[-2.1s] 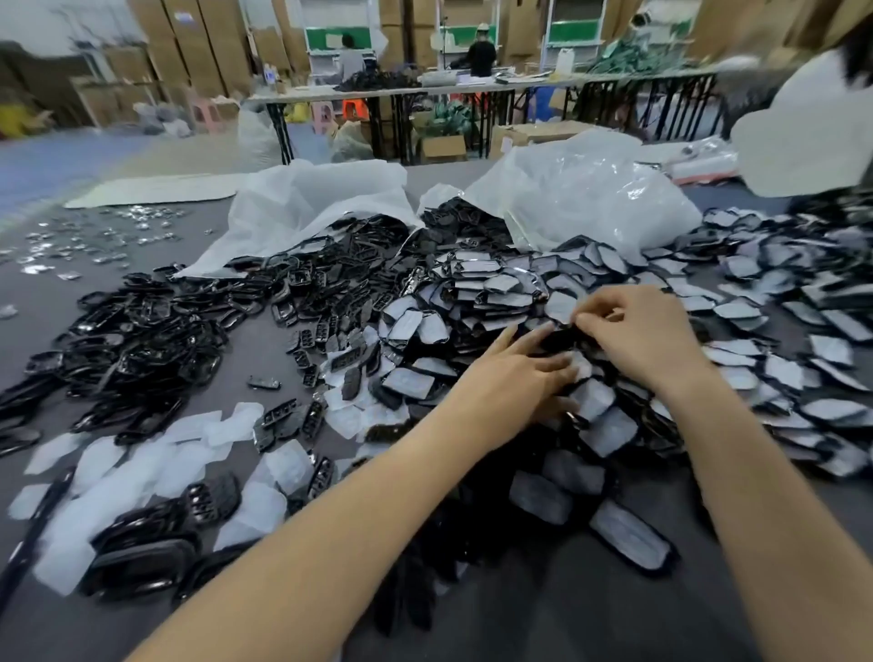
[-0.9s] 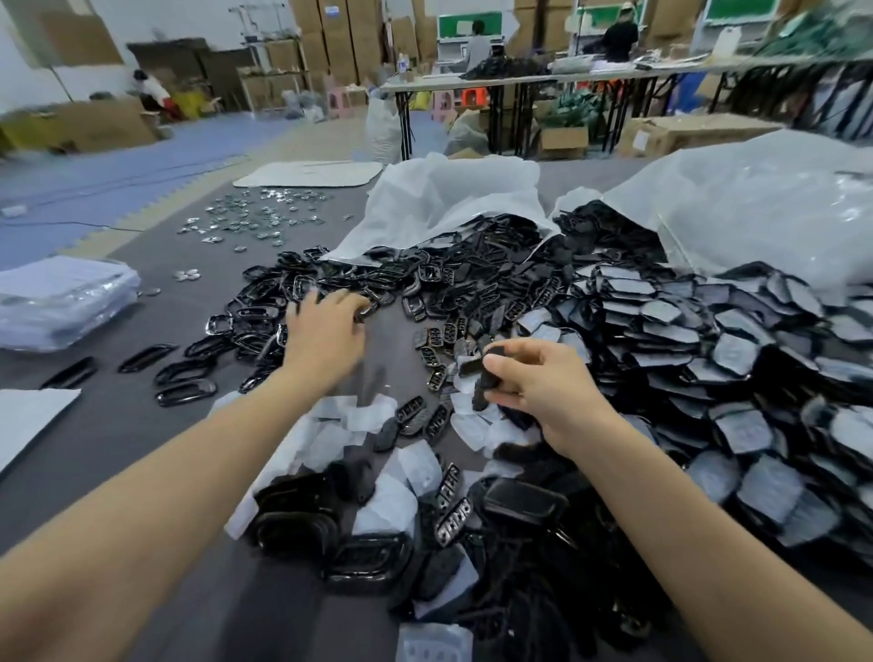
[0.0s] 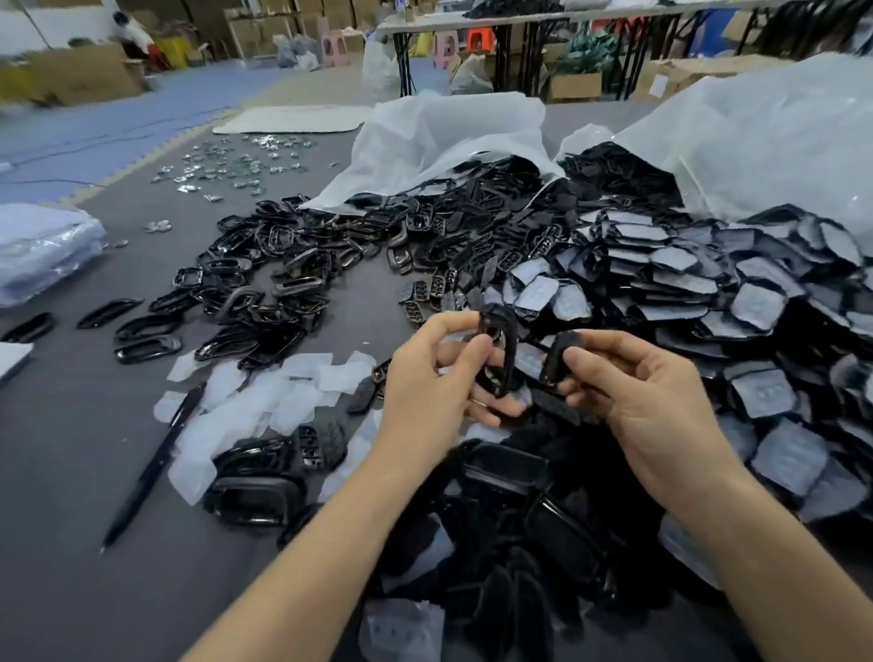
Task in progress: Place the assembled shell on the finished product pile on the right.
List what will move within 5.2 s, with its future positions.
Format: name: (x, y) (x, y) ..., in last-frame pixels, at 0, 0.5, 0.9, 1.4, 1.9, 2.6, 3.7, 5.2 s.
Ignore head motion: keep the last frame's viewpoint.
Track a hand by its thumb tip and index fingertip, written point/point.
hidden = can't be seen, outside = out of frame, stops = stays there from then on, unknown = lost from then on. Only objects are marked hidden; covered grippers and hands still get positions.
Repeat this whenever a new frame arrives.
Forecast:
black oval shell frame: (496, 349) (507, 351) (509, 360) (506, 349) (514, 359) (518, 354) (490, 340) (562, 362)
black button insert: (557, 358) (551, 347) (548, 344) (540, 354) (554, 354) (567, 348) (545, 341) (548, 369)
left hand: (486, 339)/(491, 324) (489, 349)/(507, 335) (501, 346)/(514, 328) (502, 356)/(503, 303) (509, 365)/(511, 316) (493, 365)/(527, 354) (469, 328)/(470, 327) (525, 372)/(548, 348)
right hand: (567, 360)/(563, 344) (565, 361)/(551, 347) (559, 356)/(555, 316) (541, 369)/(541, 334) (547, 370)/(551, 349) (574, 358)/(571, 336) (580, 353)/(584, 362) (560, 364)/(585, 331)

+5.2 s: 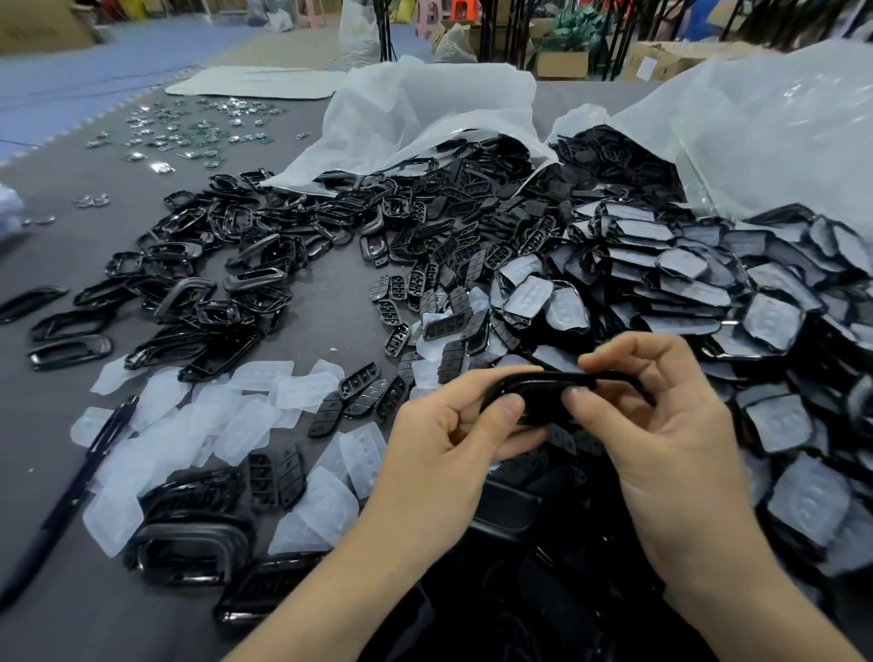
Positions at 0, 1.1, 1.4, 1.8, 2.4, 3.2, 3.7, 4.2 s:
black oval shell frame: (562, 393) (325, 330) (373, 344) (391, 348) (408, 352) (416, 357) (418, 352) (413, 349)
black button insert: (546, 400) (325, 330) (373, 344) (391, 348) (408, 352) (416, 357) (418, 352) (413, 349)
translucent protective film: hidden (431, 416) (441, 414) (468, 392) (501, 366) (499, 376) (506, 385) (503, 384)
left hand: (518, 405)/(546, 375) (315, 327)/(332, 315) (360, 334)/(379, 329) (379, 336)/(399, 331) (399, 340)/(422, 334) (405, 344)/(426, 341) (408, 340)/(428, 332) (399, 336)/(422, 329)
right hand: (557, 390)/(592, 359) (469, 457)/(437, 429) (416, 425)/(442, 396) (473, 389)/(477, 393) (492, 374)/(502, 345) (509, 372)/(523, 366) (484, 388)/(497, 385) (499, 400)/(492, 388)

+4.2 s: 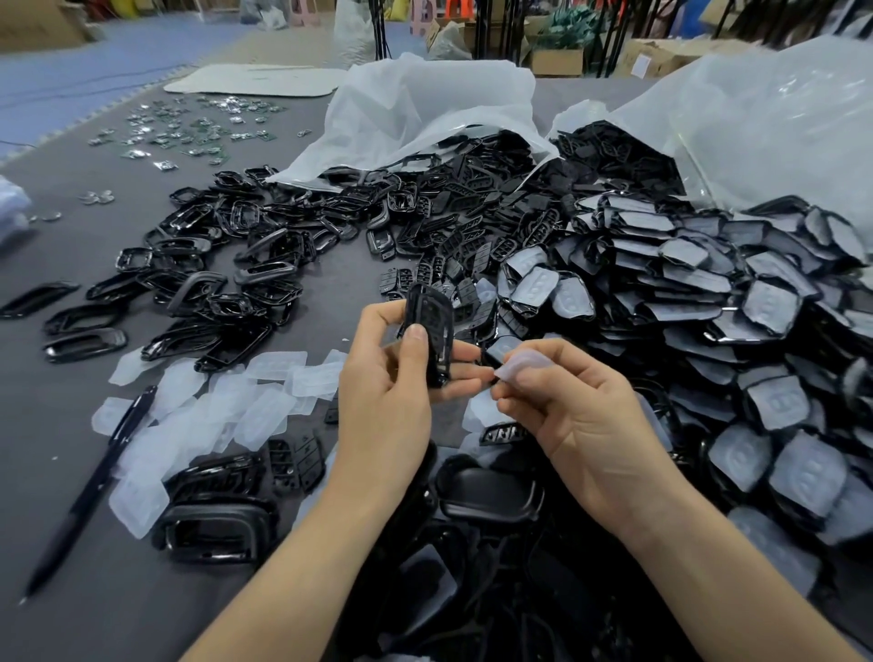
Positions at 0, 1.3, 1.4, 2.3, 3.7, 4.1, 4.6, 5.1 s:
black oval shell frame: (430, 334) (476, 344) (480, 342) (504, 357) (532, 390) (534, 389) (527, 383) (521, 381)
translucent protective film: (520, 364) (484, 398) (493, 394) (511, 372) (536, 390) (538, 389) (530, 383) (523, 382)
left hand: (416, 322)/(439, 314) (465, 348)/(474, 340) (472, 348)/(473, 346) (512, 361)/(513, 346) (520, 375)/(539, 369) (519, 378)/(541, 371) (530, 389)/(546, 347) (518, 377)/(546, 347)
right hand: (516, 380)/(508, 369) (486, 375)/(489, 370) (492, 369)/(503, 360) (518, 356)/(535, 347) (536, 368)/(537, 346) (534, 368)/(534, 345) (534, 370)/(534, 344) (530, 360)/(529, 350)

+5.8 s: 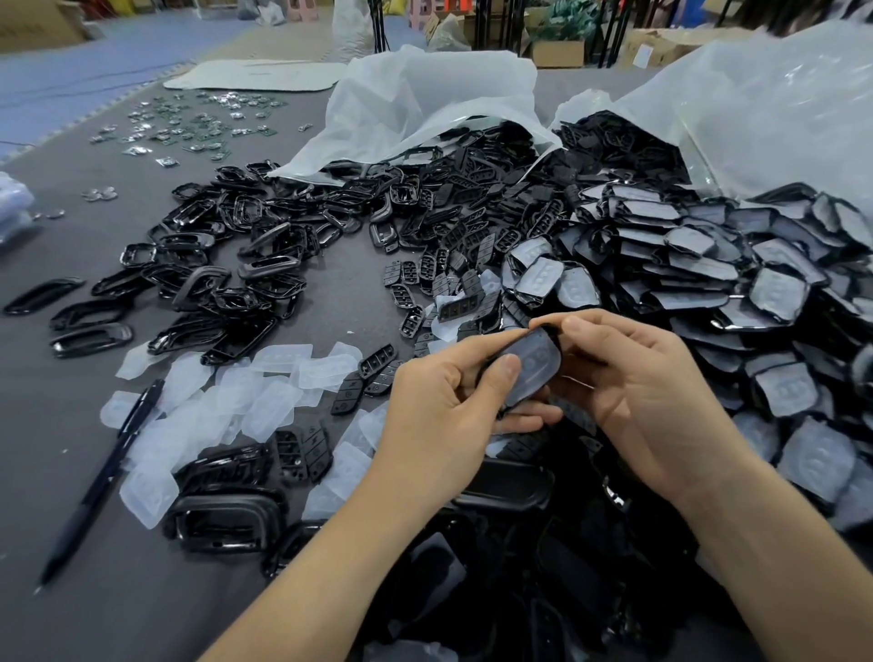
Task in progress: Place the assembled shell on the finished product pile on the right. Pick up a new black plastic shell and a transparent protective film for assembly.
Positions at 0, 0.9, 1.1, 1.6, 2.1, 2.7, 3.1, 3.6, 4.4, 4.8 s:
black oval shell frame: (524, 369) (561, 378) (526, 344) (521, 348) (530, 357) (538, 348) (557, 355) (650, 421) (846, 323) hidden
translucent protective film: (527, 369) (565, 380) hidden hidden hidden hidden hidden (648, 422) hidden hidden
left hand: (513, 360)/(541, 333) (537, 390)/(564, 356) (522, 349)/(538, 334) (506, 338)/(537, 335) (503, 347)/(533, 349) (510, 367)/(524, 345) (524, 375)/(536, 366) (621, 451)/(622, 448) (523, 403)/(527, 391) (466, 348)/(482, 329)
right hand: (566, 330)/(534, 331) (558, 357)/(558, 347) (577, 334)/(555, 340) (565, 338)/(543, 342) (568, 345)/(555, 352) (578, 335)/(564, 338) (603, 315)/(576, 323) (641, 391)/(649, 370) (835, 297)/(842, 286) (502, 378)/(508, 373)

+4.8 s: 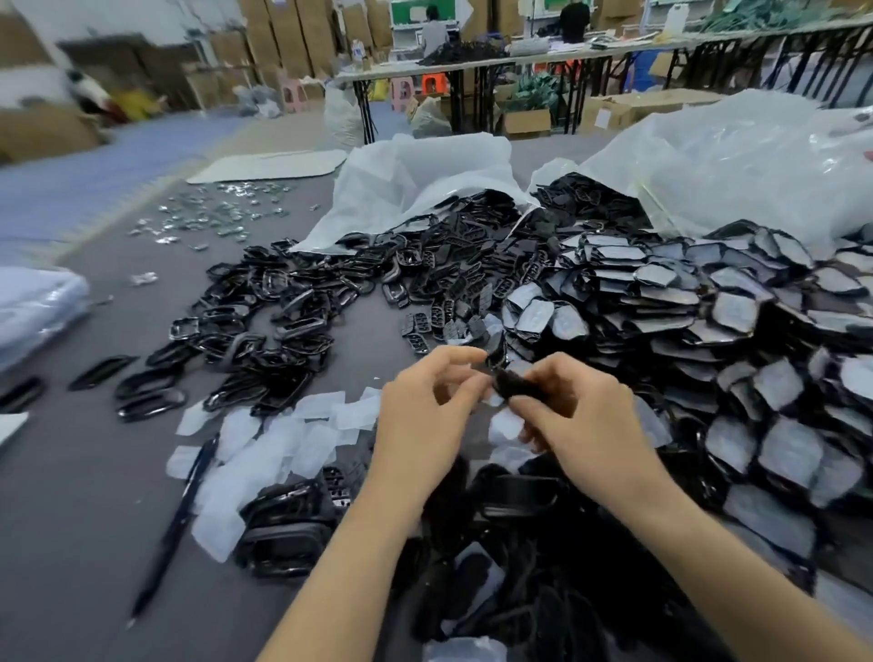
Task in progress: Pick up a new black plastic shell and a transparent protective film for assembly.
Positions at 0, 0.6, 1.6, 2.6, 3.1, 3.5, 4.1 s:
second black oval shell frame: hidden (327, 310) (517, 377) (489, 386) (488, 389) (475, 367) (491, 381)
second black button insert: (516, 386) (531, 396) (552, 359) (566, 352) (556, 349) (567, 348) (530, 380)
left hand: (478, 377)/(490, 359) (330, 303)/(331, 297) (513, 386)/(520, 366) (484, 375)/(480, 362) (508, 373)/(488, 356) (463, 349)/(479, 347) (488, 412)/(503, 350)
right hand: (510, 398)/(515, 393) (508, 406)/(518, 406) (554, 365)/(552, 361) (568, 355)/(562, 359) (566, 365)/(564, 349) (582, 343)/(579, 341) (545, 382)/(538, 372)

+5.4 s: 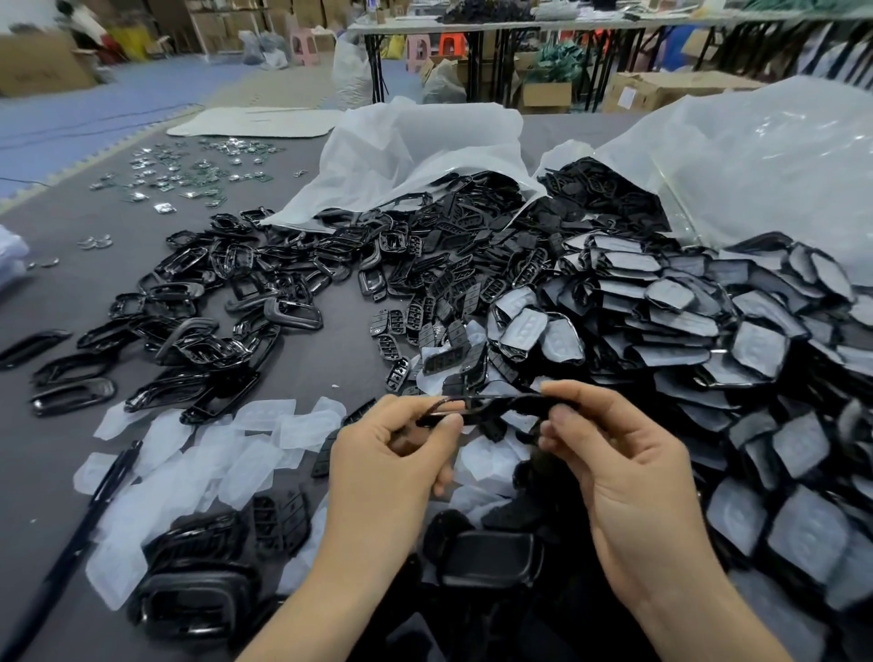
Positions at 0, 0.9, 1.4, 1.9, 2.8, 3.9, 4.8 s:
second black oval shell frame: (464, 412) (491, 451) (500, 456) (509, 447) (421, 416) (392, 394) (469, 435)
second black button insert: (529, 405) (502, 446) (503, 456) (511, 447) (421, 416) (392, 394) (471, 435)
left hand: (457, 418)/(471, 412) (488, 417)/(517, 430) (496, 428)/(539, 439) (512, 458)/(537, 411) (418, 402)/(428, 397) (389, 379)/(399, 371) (468, 425)/(486, 406)
right hand: (544, 414)/(541, 387) (501, 434)/(503, 415) (502, 431)/(511, 412) (522, 422)/(526, 407) (510, 448)/(486, 420) (495, 479)/(472, 442) (563, 392)/(554, 401)

